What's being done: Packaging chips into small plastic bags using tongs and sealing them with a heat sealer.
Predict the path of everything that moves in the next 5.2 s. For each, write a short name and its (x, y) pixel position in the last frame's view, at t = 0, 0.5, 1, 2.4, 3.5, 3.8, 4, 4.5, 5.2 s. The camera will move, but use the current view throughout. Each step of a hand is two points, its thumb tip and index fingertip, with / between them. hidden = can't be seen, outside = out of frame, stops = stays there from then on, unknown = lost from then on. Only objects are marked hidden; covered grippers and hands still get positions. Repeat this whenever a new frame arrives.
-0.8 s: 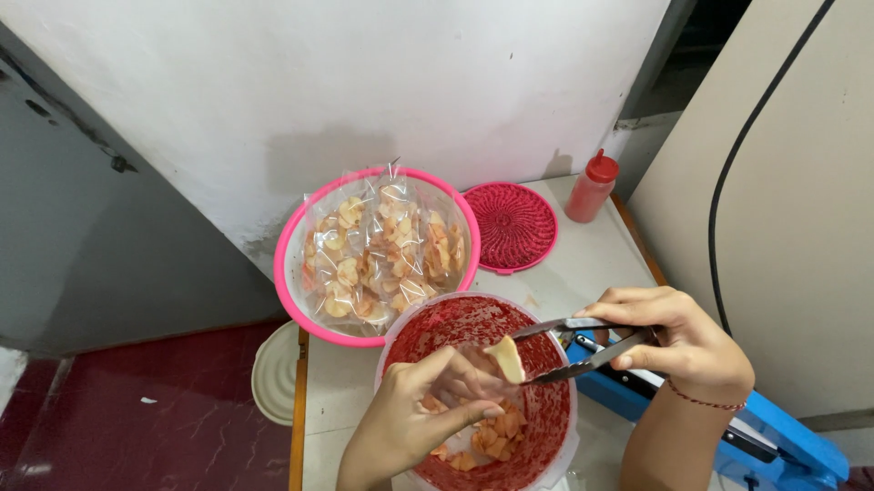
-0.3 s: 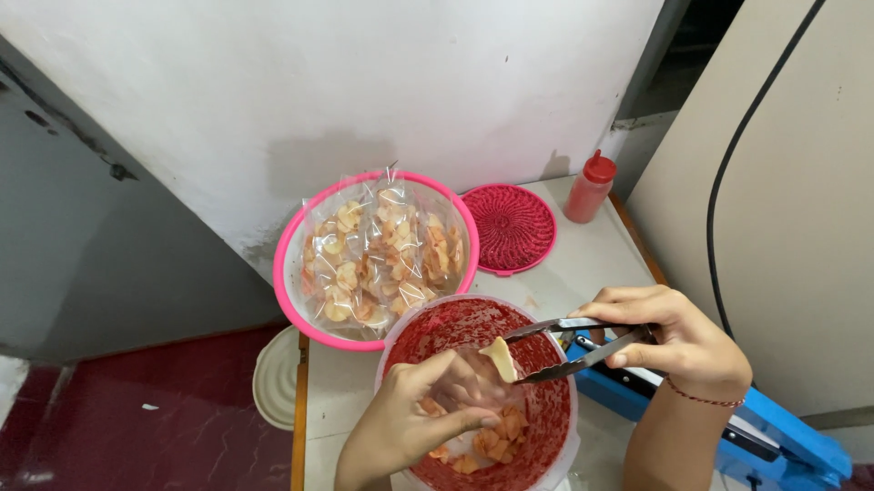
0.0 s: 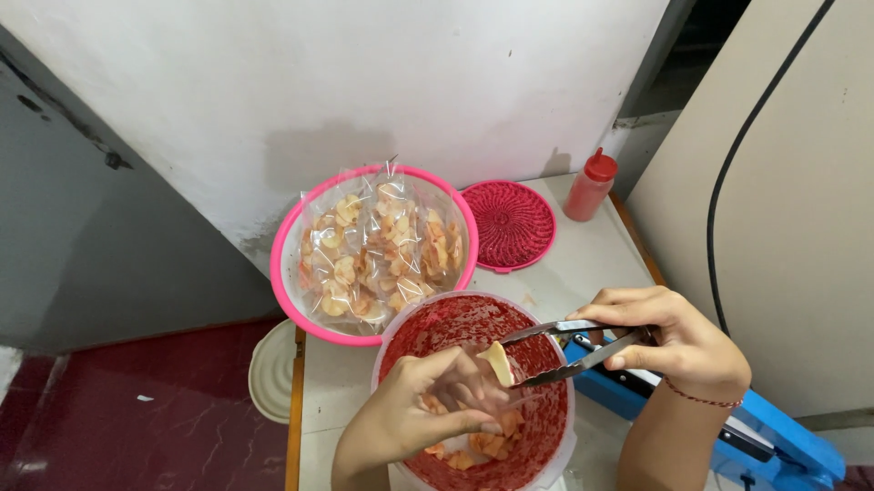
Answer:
black and steel tongs: (574, 349) (568, 348) (595, 318) (544, 362) (500, 344) (491, 340) (500, 338) (524, 330) (568, 317)
small clear plastic bag: (462, 389) (460, 388) (429, 369) (396, 382) (400, 409) (398, 406) (411, 412) (403, 413) (399, 401)
broad pale yellow chip: (497, 363) (495, 374) (425, 333) (394, 399) (402, 440) (401, 434) (413, 438) (406, 438) (396, 428)
left hand: (496, 425)/(479, 399) (493, 424)/(472, 397) (433, 346)/(436, 308) (368, 351)/(381, 347) (393, 366)/(409, 342) (390, 360)/(403, 336) (414, 369)/(425, 349) (420, 379)/(433, 358) (404, 367)/(412, 350)
right hand: (608, 360)/(569, 322) (608, 363)/(566, 321) (625, 348)/(593, 293) (568, 389)/(547, 334) (492, 351)/(504, 361) (517, 358)/(528, 352) (512, 360)/(510, 365) (488, 350)/(505, 372) (600, 345)/(579, 305)

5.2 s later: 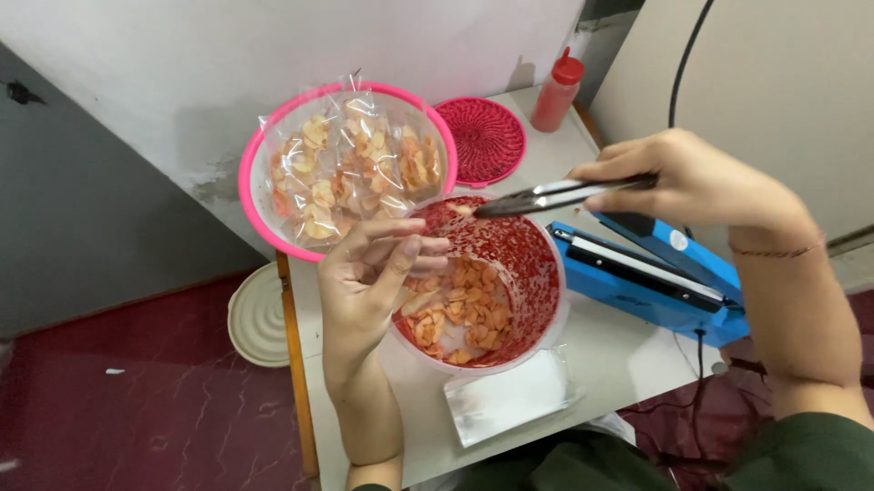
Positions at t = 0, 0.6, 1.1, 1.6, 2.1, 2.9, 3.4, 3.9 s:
black and steel tongs: (560, 194) (621, 152) (599, 199) (628, 208) (621, 203) (595, 163) (572, 198) (513, 265)
small clear plastic bag: (417, 277) (444, 279) (449, 271) (460, 279) (453, 285) (429, 268) (416, 268) (411, 263)
curled yellow-orange chip: (462, 210) (483, 147) (450, 201) (471, 233) (467, 242) (407, 212) (377, 222) hidden
left hand: (418, 243)/(423, 229) (472, 258)/(464, 239) (473, 261)/(465, 237) (480, 273)/(478, 244) (477, 290)/(475, 250) (424, 240)/(430, 204) (397, 233)/(409, 238) (390, 235)/(392, 225)
right hand: (592, 212)/(569, 182) (665, 175)/(627, 143) (638, 226)/(602, 179) (675, 230)/(625, 183) (669, 222)/(608, 192) (633, 199)/(598, 144) (600, 229)/(574, 173) (540, 274)/(513, 244)

